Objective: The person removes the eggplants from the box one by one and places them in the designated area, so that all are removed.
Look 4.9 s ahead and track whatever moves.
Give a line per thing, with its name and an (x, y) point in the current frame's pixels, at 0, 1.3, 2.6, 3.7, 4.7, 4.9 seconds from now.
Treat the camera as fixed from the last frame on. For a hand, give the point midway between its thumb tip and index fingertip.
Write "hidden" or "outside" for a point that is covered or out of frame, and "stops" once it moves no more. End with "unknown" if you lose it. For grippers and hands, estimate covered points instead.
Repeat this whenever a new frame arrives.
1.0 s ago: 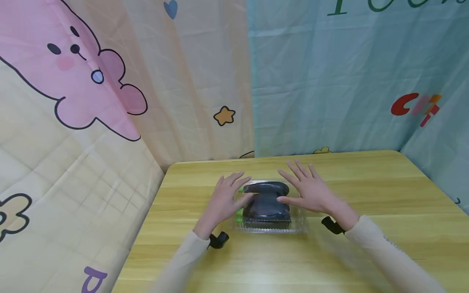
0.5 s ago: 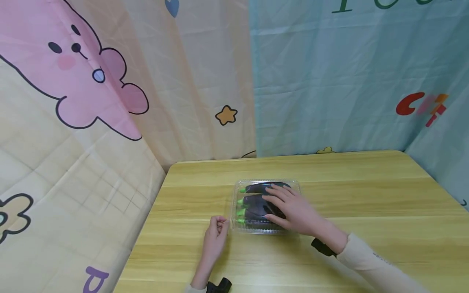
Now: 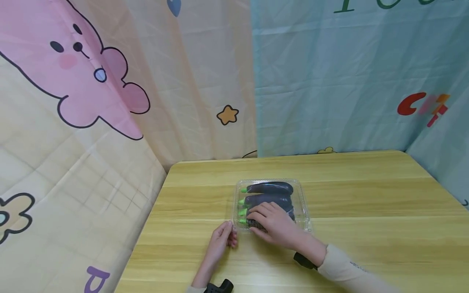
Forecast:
clear plastic clamshell box: (270, 207) (271, 206) (273, 201) (266, 200) stops
left hand: (232, 229) (232, 229) (238, 230) (232, 225) (261, 229) (276, 230)
right hand: (247, 224) (240, 233) (243, 226) (283, 229) (297, 229) (297, 229)

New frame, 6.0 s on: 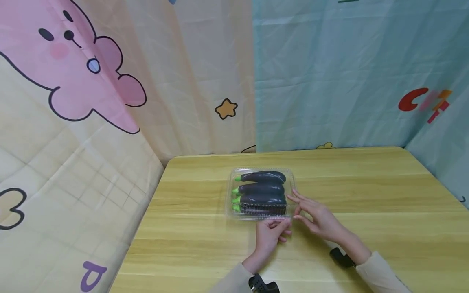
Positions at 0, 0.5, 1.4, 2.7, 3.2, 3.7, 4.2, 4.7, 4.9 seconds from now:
left hand: (289, 222) (290, 222) (276, 220) (245, 225) (230, 217) (236, 214) (234, 210) stops
right hand: (294, 219) (293, 217) (297, 212) (286, 162) (288, 162) (288, 167) (289, 168) (293, 167) (291, 164)

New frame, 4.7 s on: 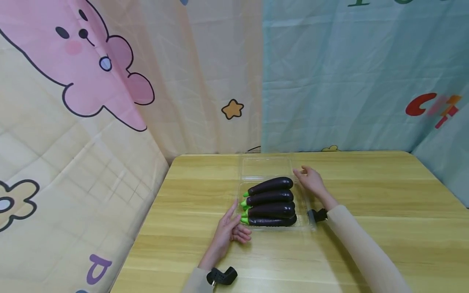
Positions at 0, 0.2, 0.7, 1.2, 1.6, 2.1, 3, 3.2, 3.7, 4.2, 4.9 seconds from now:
purple eggplant with green stem: (270, 210) (270, 210) (270, 210) (269, 210) (270, 209) (269, 210) (270, 210) (270, 209) (268, 203) (268, 199) (274, 185)
right hand: (298, 168) (296, 165) (274, 190) (269, 208) (270, 212) (271, 215) (272, 213) (272, 212) (271, 208) (271, 205) (276, 192)

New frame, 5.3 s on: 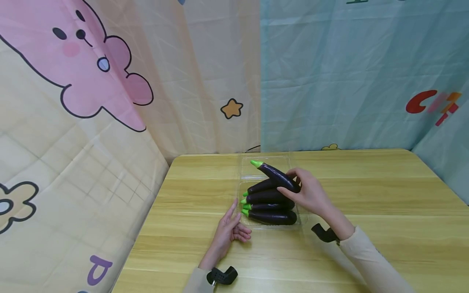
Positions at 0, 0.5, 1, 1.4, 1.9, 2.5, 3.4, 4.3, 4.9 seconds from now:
purple eggplant with green stem: (278, 177) (288, 169) (299, 163) (305, 159) (309, 158) (312, 160) (312, 165) stops
right hand: (282, 184) (291, 177) (301, 169) (307, 165) (311, 161) (313, 162) (314, 168) stops

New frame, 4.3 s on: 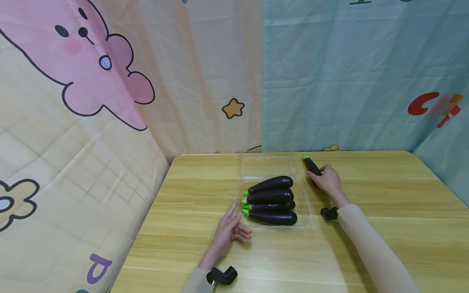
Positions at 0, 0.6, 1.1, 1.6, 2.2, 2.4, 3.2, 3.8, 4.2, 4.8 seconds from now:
right hand: (315, 172) (313, 172) (312, 173) (311, 173) (312, 164) (309, 161) (279, 174) (273, 191) (272, 196) (274, 198)

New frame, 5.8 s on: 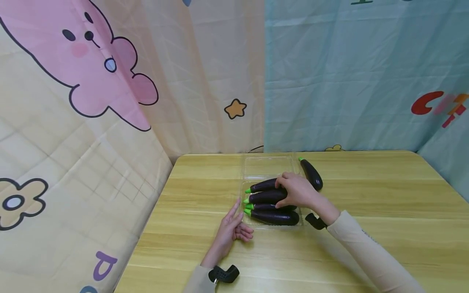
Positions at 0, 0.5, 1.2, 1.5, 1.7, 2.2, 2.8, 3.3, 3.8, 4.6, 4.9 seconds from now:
purple eggplant with green stem: (270, 197) (270, 197) (270, 194) (270, 191) (270, 189) (272, 181) (278, 170) (286, 164) (295, 160) (309, 155) (314, 153)
right hand: (276, 199) (276, 199) (276, 198) (276, 195) (276, 193) (276, 187) (282, 179) (289, 173) (297, 167) (311, 162) (316, 160)

